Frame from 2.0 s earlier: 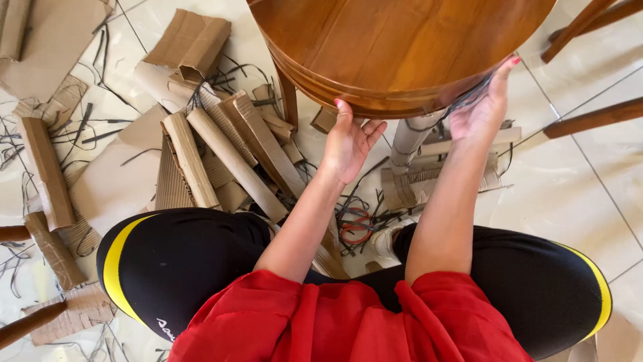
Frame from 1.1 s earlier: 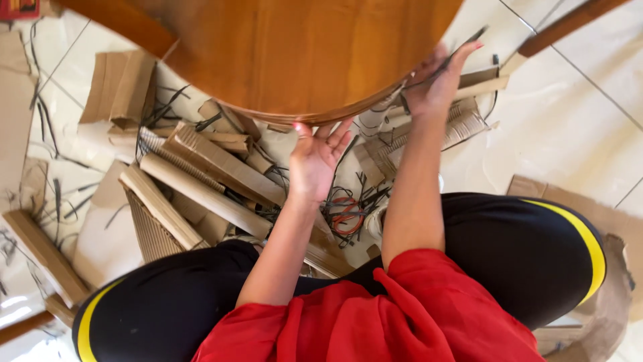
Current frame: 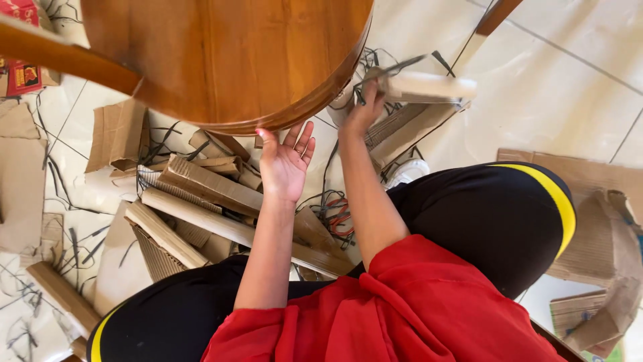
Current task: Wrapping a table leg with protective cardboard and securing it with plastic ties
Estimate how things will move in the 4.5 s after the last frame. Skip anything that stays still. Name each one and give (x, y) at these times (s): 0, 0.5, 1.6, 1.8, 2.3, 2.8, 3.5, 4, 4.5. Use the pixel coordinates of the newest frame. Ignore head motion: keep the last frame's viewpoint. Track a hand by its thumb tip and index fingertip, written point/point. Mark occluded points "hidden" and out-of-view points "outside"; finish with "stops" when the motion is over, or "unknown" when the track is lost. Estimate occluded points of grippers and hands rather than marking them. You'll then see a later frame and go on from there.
round-seat wooden chair: (231, 45) (243, 31) outside outside outside outside (275, 6) (247, 16) (245, 21)
curled corrugated cardboard sleeve: (424, 87) (315, 124) (156, 181) (154, 180) (145, 114) (173, 105) (228, 144) (219, 164) (243, 172)
left hand: (254, 131)/(278, 119) (271, 203)/(233, 134) (143, 171)/(125, 163) (142, 167)/(123, 160) (144, 116)/(96, 81) (152, 115)/(106, 76) (199, 155)/(176, 144) (204, 166)/(188, 158) (212, 175)/(194, 166)
right hand: (373, 74)/(382, 81) (270, 168)/(285, 122) (244, 112)/(256, 110) (259, 110)/(277, 116) (264, 116)/(257, 138) (269, 112)/(255, 105) (315, 70)/(314, 64) (315, 70)/(309, 65) (353, 62)/(336, 56)

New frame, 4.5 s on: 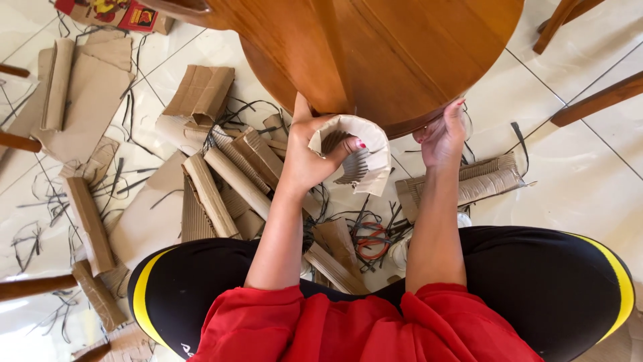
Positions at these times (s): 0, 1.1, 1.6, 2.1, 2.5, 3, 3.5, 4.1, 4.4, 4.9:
round-seat wooden chair: (377, 42) (361, 39) (326, 111) stops
curled corrugated cardboard sleeve: (354, 153) (333, 137) (311, 125) (312, 181) (348, 158) (350, 162) (347, 152) stops
black plastic tie strip: (364, 203) (364, 203) (364, 203) (364, 203) (364, 203) (364, 203) (364, 203) (350, 181) (335, 181) (319, 180)
left hand: (367, 138)/(358, 126) (332, 131)/(321, 120) (306, 155)/(306, 135) (315, 199)/(332, 157) (329, 151)/(320, 135) (341, 177)/(324, 147) (337, 210)/(342, 199) (331, 218)/(342, 211) (336, 213)/(341, 204) (338, 184)/(337, 183)
right hand: (465, 101)/(446, 93) (425, 127)/(431, 136) (275, 164)/(310, 134) (334, 193)/(328, 183) (367, 151)/(376, 142) (374, 158)/(378, 144) (370, 203)/(366, 204) (356, 215)/(353, 203) (344, 202)/(345, 197) (342, 204)/(345, 202)

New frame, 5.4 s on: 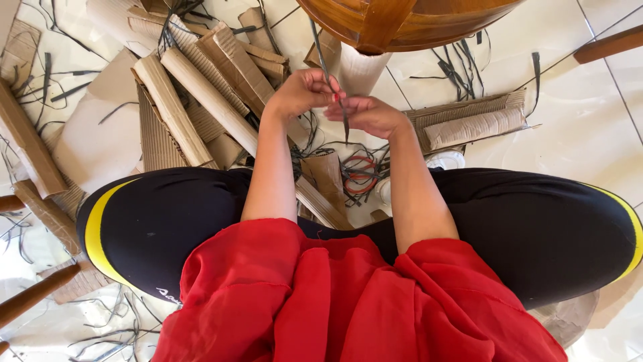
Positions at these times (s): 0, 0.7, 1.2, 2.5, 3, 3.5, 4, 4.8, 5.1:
curled corrugated cardboard sleeve: (362, 72) (368, 82) (368, 76) (364, 87) (371, 86) stops
black plastic tie strip: (330, 80) (409, 71) (425, 70) (379, 94) (380, 110) (388, 107) (392, 113) (395, 125) (397, 124)
left hand: (342, 99)/(340, 88) (376, 89)/(356, 48) (386, 78)/(356, 35) (336, 66)/(339, 62) (357, 73)/(353, 78) (362, 74)/(360, 79) (375, 83)/(372, 80) (380, 86)/(379, 77) (387, 85)/(385, 77)
right hand: (344, 125)/(334, 106) (441, 50)/(438, 65) (428, 52)/(424, 47) (356, 80)/(372, 51) (365, 77)/(386, 50) (386, 65)/(395, 54) (391, 81)/(391, 70) (403, 89)/(395, 92) (396, 91)/(395, 85)

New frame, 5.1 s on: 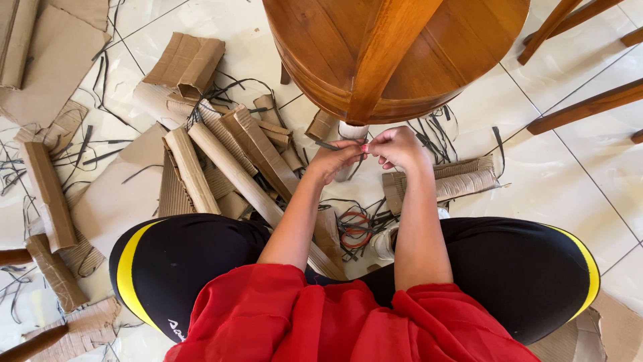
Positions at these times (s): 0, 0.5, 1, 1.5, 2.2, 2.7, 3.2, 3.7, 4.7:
black plastic tie strip: (356, 150) (358, 148) (362, 149) (368, 144) (358, 148) stops
left hand: (366, 149)/(364, 143) (363, 150)/(362, 144) (362, 149)/(360, 146) (357, 150)/(357, 146) stops
right hand: (373, 153)/(372, 149) (371, 148)/(368, 148) (368, 154)/(375, 158) (378, 148)/(377, 141) (357, 147)/(361, 141) (360, 151)/(359, 155) (366, 142)/(371, 144) (366, 143)/(363, 149) (369, 153)/(366, 154)

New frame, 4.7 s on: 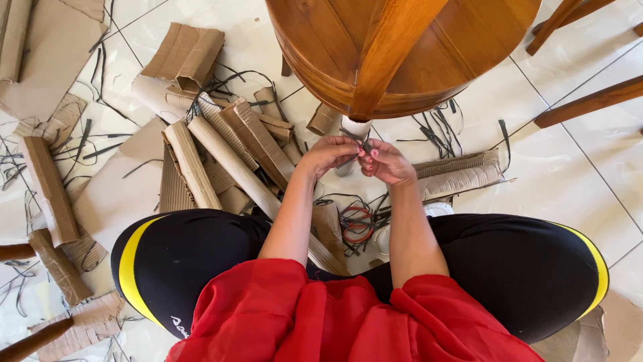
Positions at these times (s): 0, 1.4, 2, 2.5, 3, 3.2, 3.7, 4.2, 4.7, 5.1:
left hand: (359, 150)/(357, 146) (348, 148)/(351, 157) (353, 154)/(351, 165) (351, 159)/(348, 171) (360, 158)/(360, 163) (360, 153)/(359, 162) (366, 147)/(374, 146) (363, 148)/(367, 146) (363, 146)/(367, 149) (357, 139)/(351, 141)
right hand: (371, 149)/(368, 149) (370, 153)/(372, 151) (392, 125)/(391, 139) (390, 127)/(396, 130) (397, 123)/(402, 132) (392, 122)/(400, 132) (378, 145)/(383, 141) (381, 158)/(374, 151) (372, 139)/(374, 138) (374, 148)/(372, 140)

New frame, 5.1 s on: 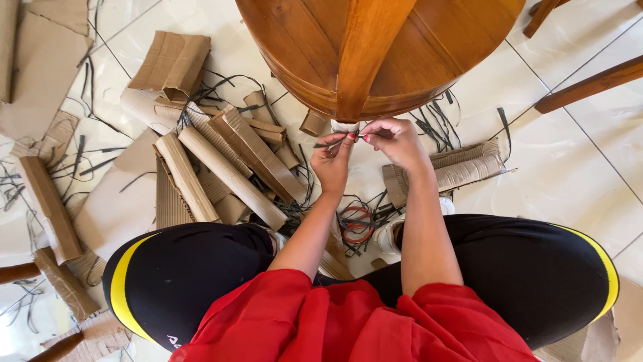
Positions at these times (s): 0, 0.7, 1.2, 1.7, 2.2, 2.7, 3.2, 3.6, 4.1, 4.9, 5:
curled corrugated cardboard sleeve: (345, 131) (345, 131) (345, 131) (345, 131) (345, 131) (345, 131) (345, 131) (345, 131) (352, 149) (356, 153) (356, 153)
black plastic tie strip: (350, 137) (343, 120) (316, 118) (329, 120) (343, 126) (341, 129) (346, 132) (360, 141) stops
left hand: (348, 134)/(342, 136) (344, 121)/(335, 122) (336, 132)/(318, 123) (348, 134)/(345, 133) (351, 136)/(351, 133) (336, 139)/(339, 137) (343, 146)/(344, 144) (334, 149)/(315, 127) (346, 155)/(337, 120) (332, 199)/(333, 183) (333, 215)/(326, 192)
right hand: (367, 140)/(365, 133) (346, 127)/(346, 127) (343, 125)/(343, 128) (348, 123)/(348, 125) (356, 139)/(354, 137) (371, 124)/(370, 121) (361, 121)/(373, 129) (376, 134)/(379, 129) (383, 183)/(384, 175) (375, 197)/(375, 192) (368, 202)/(369, 197)

